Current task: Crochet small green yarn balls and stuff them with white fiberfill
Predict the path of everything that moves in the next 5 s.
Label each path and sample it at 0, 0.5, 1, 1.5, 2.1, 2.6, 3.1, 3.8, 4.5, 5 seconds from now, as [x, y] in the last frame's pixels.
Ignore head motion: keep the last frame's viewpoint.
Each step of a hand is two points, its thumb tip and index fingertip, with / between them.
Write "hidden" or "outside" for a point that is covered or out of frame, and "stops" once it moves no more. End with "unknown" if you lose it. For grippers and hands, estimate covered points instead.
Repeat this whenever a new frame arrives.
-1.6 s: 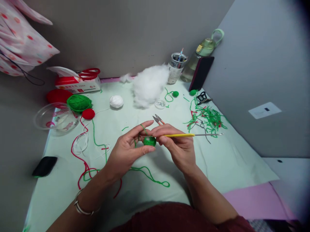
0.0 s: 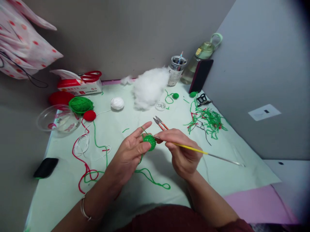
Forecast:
yellow-handled crochet hook: [190, 148] [184, 127] [181, 140] [179, 127] [180, 138] [188, 135] [186, 131] [189, 138] [186, 154] [192, 134]
left hand: [154, 141]/[153, 123] [146, 132]/[156, 127] [158, 146]/[149, 120] [158, 146]/[151, 123] [155, 145]/[151, 127] [155, 145]/[148, 122] [156, 144]/[149, 124] [151, 141]/[145, 118] [154, 143]/[144, 122] [150, 140]/[150, 123]
right hand: [166, 143]/[159, 139] [173, 128]/[167, 133] [159, 139]/[153, 139] [165, 130]/[160, 133] [160, 140]/[153, 143] [168, 138]/[159, 139] [168, 135]/[160, 136] [169, 138]/[161, 139] [159, 145]/[153, 141] [174, 134]/[166, 134]

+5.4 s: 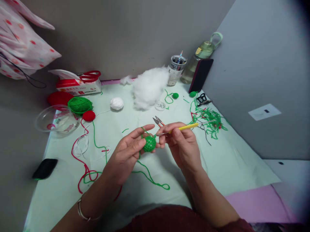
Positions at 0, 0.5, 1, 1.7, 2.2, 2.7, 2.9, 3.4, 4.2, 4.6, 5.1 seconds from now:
small green crocheted ball: [149, 144] [152, 141] [150, 142] [149, 140] [150, 144] [141, 141] [139, 143] [150, 143] [145, 143] stops
yellow-handled crochet hook: [186, 128] [187, 133] [191, 132] [183, 168] [191, 154] [184, 131] [183, 134] [180, 140] [185, 131] [184, 141] [188, 130]
left hand: [149, 138]/[155, 126] [153, 143]/[150, 121] [152, 144]/[147, 120] [155, 142]/[143, 120] [152, 143]/[148, 120] [143, 134]/[149, 123] [141, 130]/[150, 125] [155, 146]/[151, 122] [154, 147]/[148, 123] stops
right hand: [173, 129]/[166, 132] [169, 132]/[160, 132] [173, 135]/[164, 137] [160, 147]/[151, 145] [164, 145]/[157, 141] [170, 133]/[165, 133] [167, 136]/[163, 135] [160, 138]/[153, 138] [168, 134]/[160, 137] [163, 142]/[154, 144] [172, 134]/[164, 138]

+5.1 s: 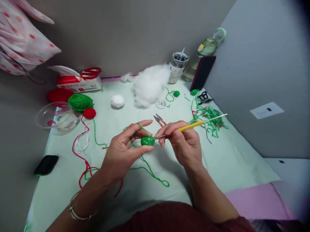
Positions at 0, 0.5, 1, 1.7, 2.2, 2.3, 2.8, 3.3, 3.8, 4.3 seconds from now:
yellow-handled crochet hook: [189, 127] [189, 131] [190, 137] [195, 154] [191, 124] [191, 124] [199, 130] [196, 131] [186, 138] [182, 134]
left hand: [155, 145]/[151, 122] [154, 145]/[151, 123] [155, 145]/[151, 123] [154, 138]/[154, 120] [147, 131]/[155, 124] [148, 131]/[155, 124] [150, 133]/[154, 129] [151, 133]/[154, 131] [156, 147]/[152, 118] [154, 143]/[154, 119]
right hand: [173, 131]/[166, 134] [169, 135]/[160, 138] [168, 138]/[159, 141] [166, 144]/[161, 139] [179, 124]/[173, 126] [178, 124]/[172, 126] [180, 129]/[173, 129] [176, 129]/[170, 130] [163, 138]/[157, 137] [162, 135]/[157, 134]

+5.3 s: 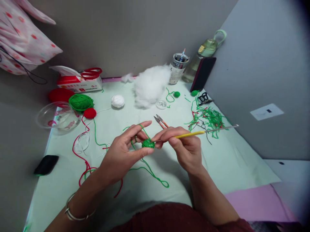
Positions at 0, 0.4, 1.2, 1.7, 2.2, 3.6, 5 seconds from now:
yellow-handled crochet hook: [188, 135] [192, 131] [184, 177] [198, 160] [195, 134] [185, 139] [194, 129]
left hand: [154, 147]/[151, 121] [158, 151]/[153, 123] [155, 141]/[148, 120] [156, 143]/[154, 120] [147, 134]/[155, 124] [158, 148]/[154, 122] [154, 146]/[152, 124]
right hand: [169, 138]/[159, 140] [175, 137]/[166, 140] [158, 152]/[151, 147] [167, 148]/[164, 143] [175, 136]/[168, 135] [164, 137]/[159, 135] [177, 132]/[168, 134]

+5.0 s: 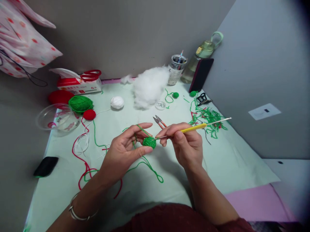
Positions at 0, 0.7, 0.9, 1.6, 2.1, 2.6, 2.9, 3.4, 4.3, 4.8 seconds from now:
small green crocheted ball: [149, 142] [153, 144] [153, 144] [143, 140] [146, 138] [148, 139] [149, 139] [151, 139] [149, 138] [149, 142]
yellow-handled crochet hook: [191, 129] [187, 166] [182, 176] [190, 135] [190, 128] [196, 135] [193, 134] [191, 140] [191, 127] [176, 137]
left hand: [153, 146]/[151, 125] [155, 145]/[155, 125] [155, 144]/[156, 123] [145, 136]/[152, 124] [147, 133]/[153, 126] [148, 132]/[154, 131] [150, 134]/[153, 132] [153, 139]/[153, 123] [149, 135]/[151, 122] [158, 147]/[149, 121]
right hand: [175, 132]/[166, 135] [160, 149]/[157, 144] [158, 152]/[156, 148] [172, 135]/[166, 134] [176, 127]/[170, 128] [177, 131]/[171, 130] [173, 132]/[167, 130] [168, 136]/[162, 133] [176, 126]/[172, 127] [158, 135]/[152, 135]

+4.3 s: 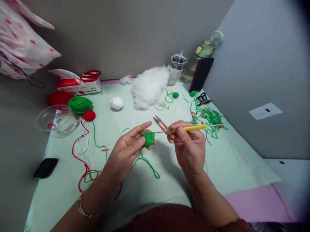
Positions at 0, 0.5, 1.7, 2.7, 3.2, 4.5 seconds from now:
small green crocheted ball: [149, 139] [149, 144] [144, 149] [146, 151] [145, 149] [143, 154]
yellow-handled crochet hook: [191, 128] [176, 138] [183, 147] [160, 162] [181, 143] [175, 137]
left hand: [148, 136]/[151, 123] [158, 148]/[148, 122] [149, 138]/[150, 125] [150, 136]/[149, 125] [150, 137]/[149, 124] [153, 139]/[151, 124]
right hand: [176, 127]/[171, 129] [158, 136]/[152, 136] [160, 140]/[153, 138] [153, 143]/[144, 142] [160, 138]/[153, 137] [159, 135]/[152, 136]

